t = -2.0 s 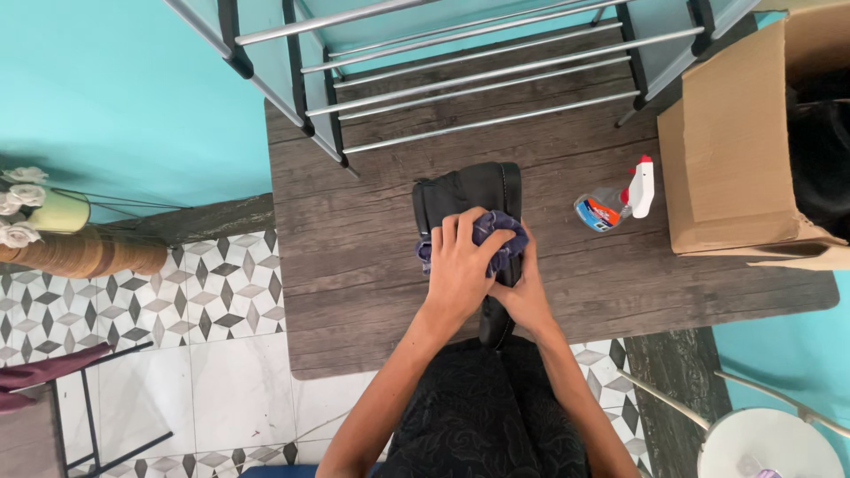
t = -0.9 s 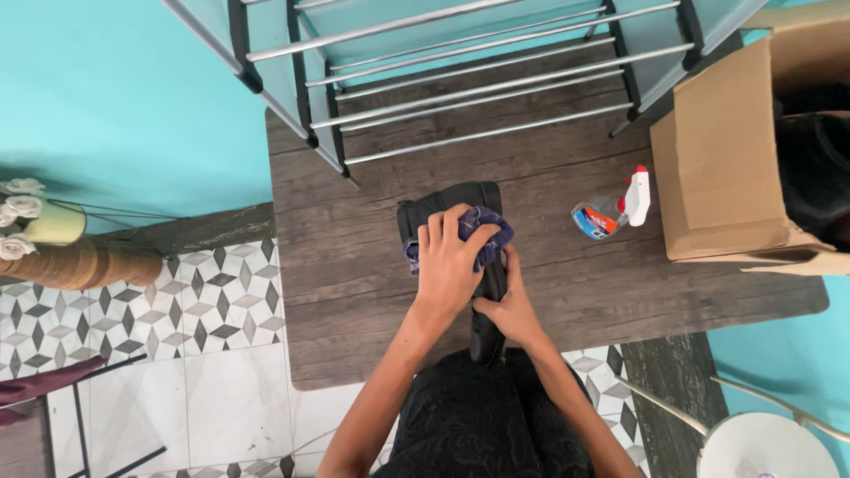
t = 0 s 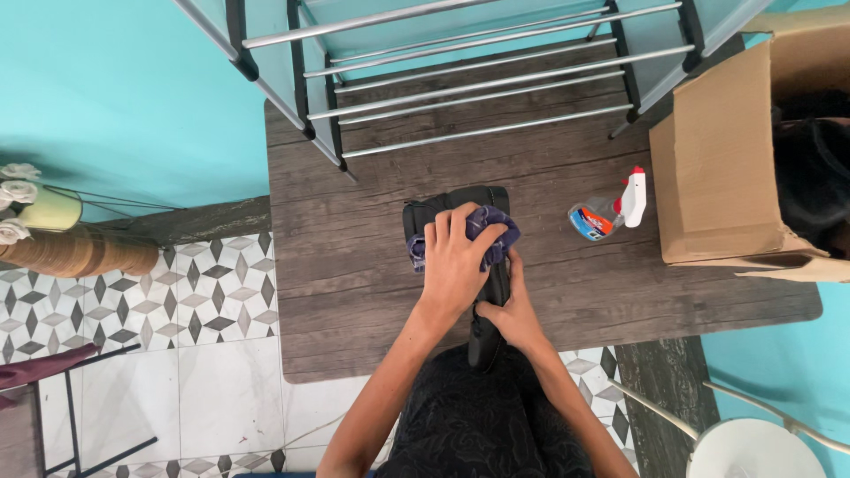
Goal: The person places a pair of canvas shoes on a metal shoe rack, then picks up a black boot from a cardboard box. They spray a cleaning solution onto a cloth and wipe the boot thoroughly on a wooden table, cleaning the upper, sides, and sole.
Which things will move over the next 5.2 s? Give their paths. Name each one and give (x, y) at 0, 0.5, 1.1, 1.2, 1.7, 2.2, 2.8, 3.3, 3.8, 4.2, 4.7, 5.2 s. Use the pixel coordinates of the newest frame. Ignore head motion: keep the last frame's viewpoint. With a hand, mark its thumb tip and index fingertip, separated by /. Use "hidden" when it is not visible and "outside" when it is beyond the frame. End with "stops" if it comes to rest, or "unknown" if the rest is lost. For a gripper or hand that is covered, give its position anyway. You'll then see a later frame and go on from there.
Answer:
black boot: (477, 248) (508, 242) (509, 232) (507, 239) (517, 231) (555, 217) (562, 220) (553, 227) (550, 232) (558, 228) (550, 239) (567, 222)
purple checked cloth: (475, 234) (509, 239) (512, 227) (510, 228) (529, 228) (553, 209) (554, 227) (568, 218) (564, 223) (562, 214) (560, 212) (573, 215)
left hand: (481, 253)/(503, 227) (512, 260)/(539, 234) (517, 250)/(542, 220) (513, 250)/(539, 220) (534, 250)/(562, 222) (556, 234)/(582, 201) (560, 254)/(583, 219) (567, 243)/(599, 210) (565, 249)/(597, 214) (563, 240)/(594, 207) (568, 231)/(595, 203) (573, 244)/(600, 208)
right hand: (481, 307)/(504, 245) (506, 299)/(535, 237) (510, 289)/(535, 229) (509, 297)/(535, 235) (522, 289)/(551, 227) (555, 274)/(581, 209) (561, 277)/(589, 217) (556, 285)/(581, 224) (553, 287)/(570, 228) (561, 286)/(583, 221) (556, 295)/(572, 232) (564, 281)/(591, 221)

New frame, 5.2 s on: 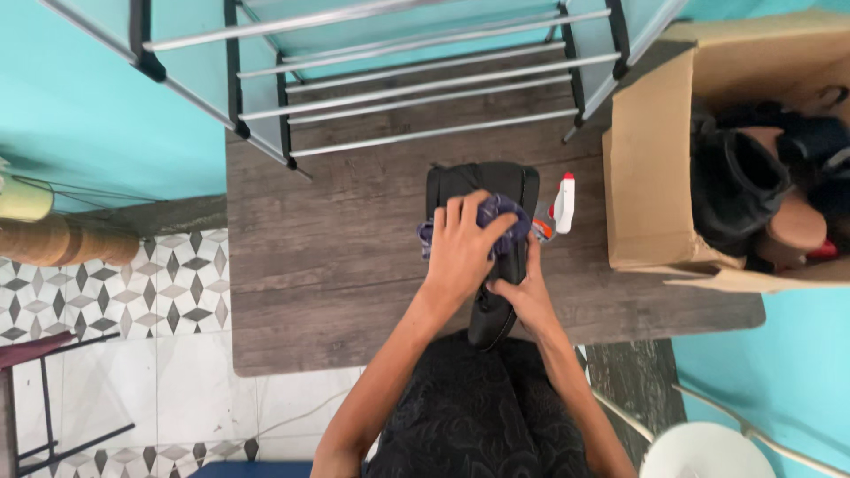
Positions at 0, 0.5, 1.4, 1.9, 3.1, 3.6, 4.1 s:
black boot: (498, 228) (507, 234) (493, 211) (480, 244) (477, 324) (463, 310) (478, 292)
purple checked cloth: (487, 223) (472, 218) (460, 233) (436, 219) (417, 305) (413, 326) (437, 309)
left hand: (488, 253)/(512, 218) (473, 241)/(497, 207) (465, 259)/(487, 224) (442, 239)/(464, 204) (423, 321)/(438, 296) (423, 343)/(433, 317) (449, 329)/(459, 299)
right hand: (490, 287)/(523, 228) (497, 289)/(529, 232) (487, 272)/(525, 219) (466, 302)/(504, 243) (466, 384)/(506, 320) (459, 371)/(491, 302) (480, 354)/(505, 284)

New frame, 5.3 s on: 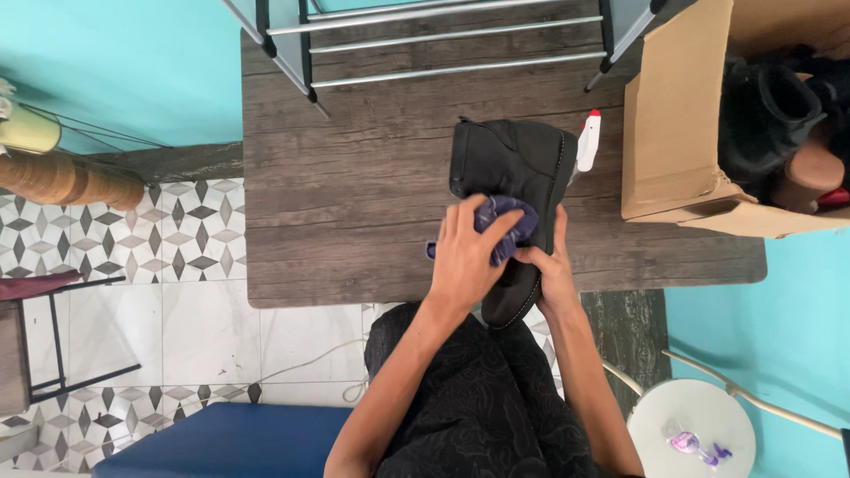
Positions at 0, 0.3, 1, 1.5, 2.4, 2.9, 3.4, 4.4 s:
black boot: (518, 194) (509, 227) (510, 229) (515, 226) (539, 191) (558, 177) (545, 174) (541, 187)
purple checked cloth: (497, 227) (469, 200) (483, 217) (477, 194) (531, 238) (550, 218) (536, 228) (528, 260)
left hand: (506, 245)/(520, 209) (482, 218)/(493, 181) (494, 240)/(507, 200) (486, 217)/(499, 175) (538, 254)/(559, 224) (558, 238)/(579, 206) (545, 244)/(568, 216) (534, 279)/(558, 253)
right hand: (521, 255)/(549, 194) (510, 257)/(528, 219) (527, 249)/(535, 213) (538, 243)/(537, 211) (572, 207)/(561, 181) (589, 187)/(581, 166) (575, 184)/(569, 165) (572, 202)/(568, 176)

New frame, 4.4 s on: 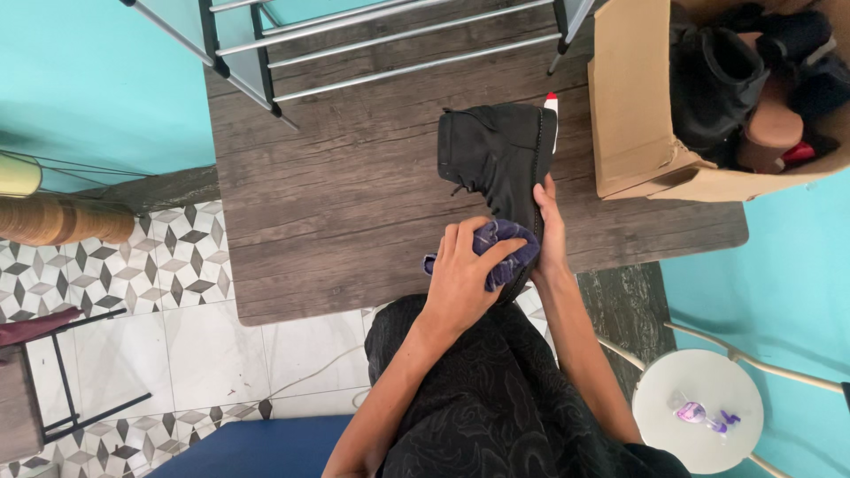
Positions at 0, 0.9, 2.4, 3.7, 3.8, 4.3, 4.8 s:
black boot: (509, 177) (476, 165) (497, 161) (490, 148) (481, 155) (481, 154) (480, 162)
purple checked cloth: (497, 251) (461, 204) (485, 206) (475, 208) (468, 193) (467, 188) (466, 200)
left hand: (506, 269)/(524, 241) (467, 224)/(484, 189) (492, 229)/(509, 195) (486, 230)/(499, 202) (478, 215)/(491, 185) (475, 210)/(488, 180) (474, 220)/(487, 190)
right hand: (539, 188)/(535, 162) (503, 170)/(497, 148) (526, 169)/(519, 147) (518, 157)/(521, 137) (510, 165)/(512, 149) (510, 165)/(512, 150) (508, 172)/(508, 152)

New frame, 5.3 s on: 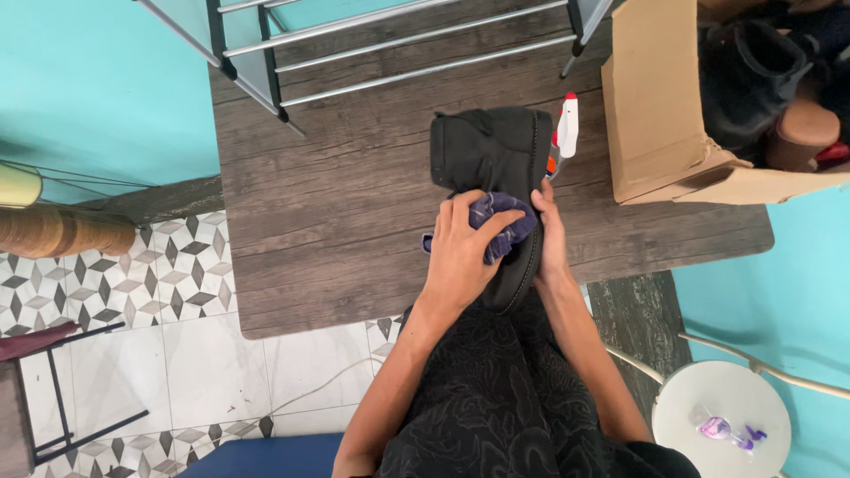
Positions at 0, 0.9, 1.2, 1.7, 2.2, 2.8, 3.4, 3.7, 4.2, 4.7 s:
black boot: (507, 181) (506, 169) (483, 195) (484, 192) (487, 192) (476, 196) (481, 185) (495, 171) (488, 156) (472, 169)
purple checked cloth: (494, 224) (493, 248) (475, 224) (477, 225) (474, 232) (468, 235) (467, 218) (477, 240) (474, 239) (453, 221)
left hand: (503, 247)/(519, 214) (497, 275)/(521, 243) (487, 246)/(501, 215) (490, 246)/(502, 217) (483, 252)/(496, 219) (477, 256)/(492, 222) (479, 237)/(491, 205) (485, 265)/(502, 232) (482, 262)/(502, 235) (463, 242)/(478, 212)
right hand: (539, 194)/(531, 166) (537, 182)/(533, 153) (516, 206)/(511, 181) (519, 205)/(513, 177) (517, 203)/(510, 176) (508, 206)/(500, 181) (513, 196)/(505, 170) (526, 184)/(522, 159) (518, 162)/(515, 136) (502, 172)/(500, 150)

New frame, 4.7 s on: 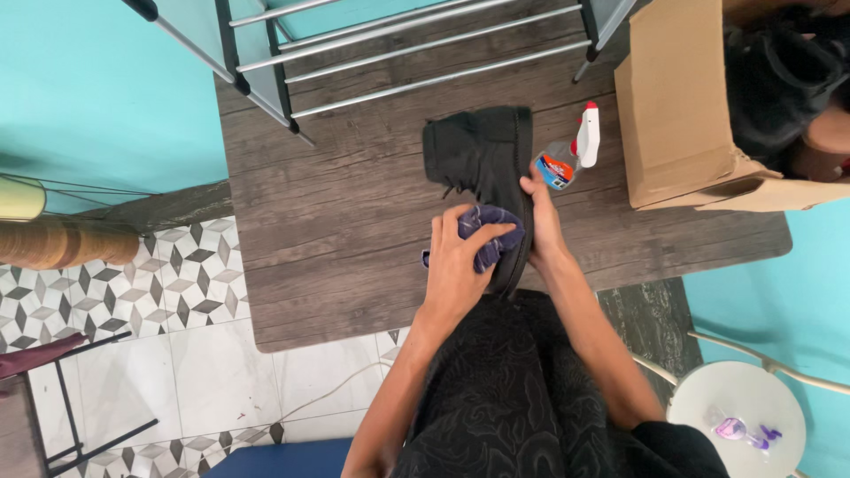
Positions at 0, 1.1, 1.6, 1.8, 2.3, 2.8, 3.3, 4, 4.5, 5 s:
black boot: (494, 178) (447, 175) (461, 173) (469, 166) (478, 179) (482, 182) (485, 181) (502, 169) (509, 169) (517, 149)
purple checked cloth: (483, 236) (436, 209) (449, 216) (454, 222) (475, 223) (480, 231) (483, 251) (496, 238) (487, 271) (513, 243)
left hand: (494, 256)/(511, 227) (448, 228)/(464, 199) (459, 233)/(475, 207) (465, 242)/(482, 217) (487, 241)/(501, 214) (491, 247)/(504, 217) (493, 274)/(509, 244) (505, 258)/(525, 234) (494, 293)/(514, 263) (518, 266)/(542, 234)
right hand: (527, 181)/(522, 157) (473, 178)/(471, 153) (488, 177)/(489, 151) (498, 173)/(498, 145) (510, 186)/(507, 164) (516, 189)/(509, 162) (516, 187)/(509, 163) (534, 180)/(529, 156) (540, 177)/(528, 153) (547, 158)/(538, 133)

